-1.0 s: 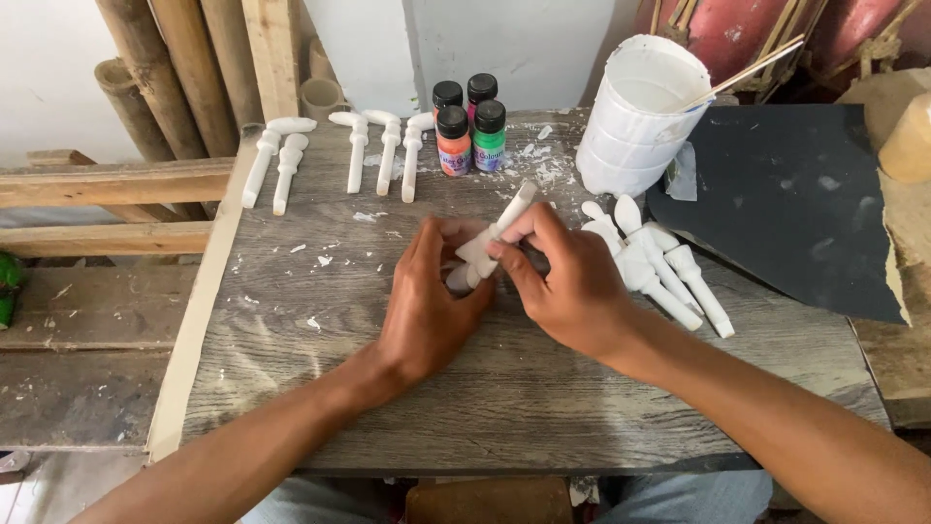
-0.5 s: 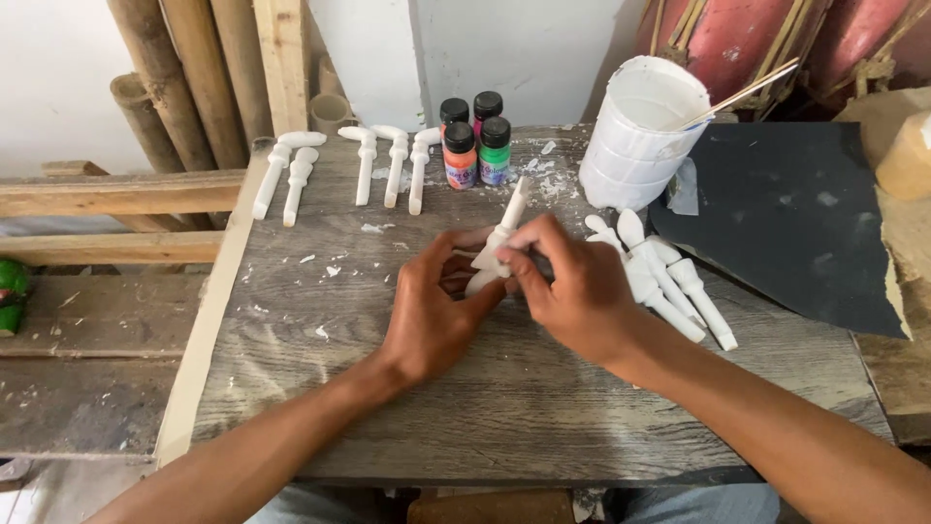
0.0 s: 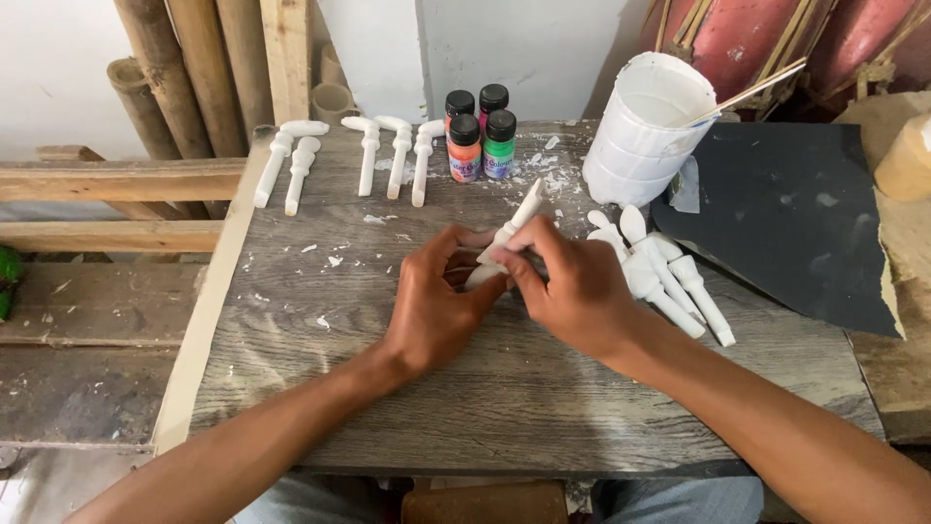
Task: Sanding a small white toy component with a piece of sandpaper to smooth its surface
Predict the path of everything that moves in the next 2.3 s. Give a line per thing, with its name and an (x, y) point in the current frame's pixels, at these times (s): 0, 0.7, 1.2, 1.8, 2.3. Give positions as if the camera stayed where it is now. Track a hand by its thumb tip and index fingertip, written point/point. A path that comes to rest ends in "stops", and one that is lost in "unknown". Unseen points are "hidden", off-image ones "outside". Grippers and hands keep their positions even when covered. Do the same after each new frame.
white toy leg piece: (505, 237) (510, 243) (522, 255) (512, 238) (515, 243)
small dark sandpaper piece: (532, 262) (541, 259) (545, 258) (541, 254) (555, 247)
left hand: (511, 275)/(501, 244) (507, 280)/(495, 254) (516, 289)/(508, 264) (513, 276)/(492, 253) (514, 280)/(497, 250)
right hand: (501, 256)/(516, 251) (505, 243)/(521, 244) (513, 237)/(531, 242) (506, 235)/(525, 239) (523, 232)/(548, 236)

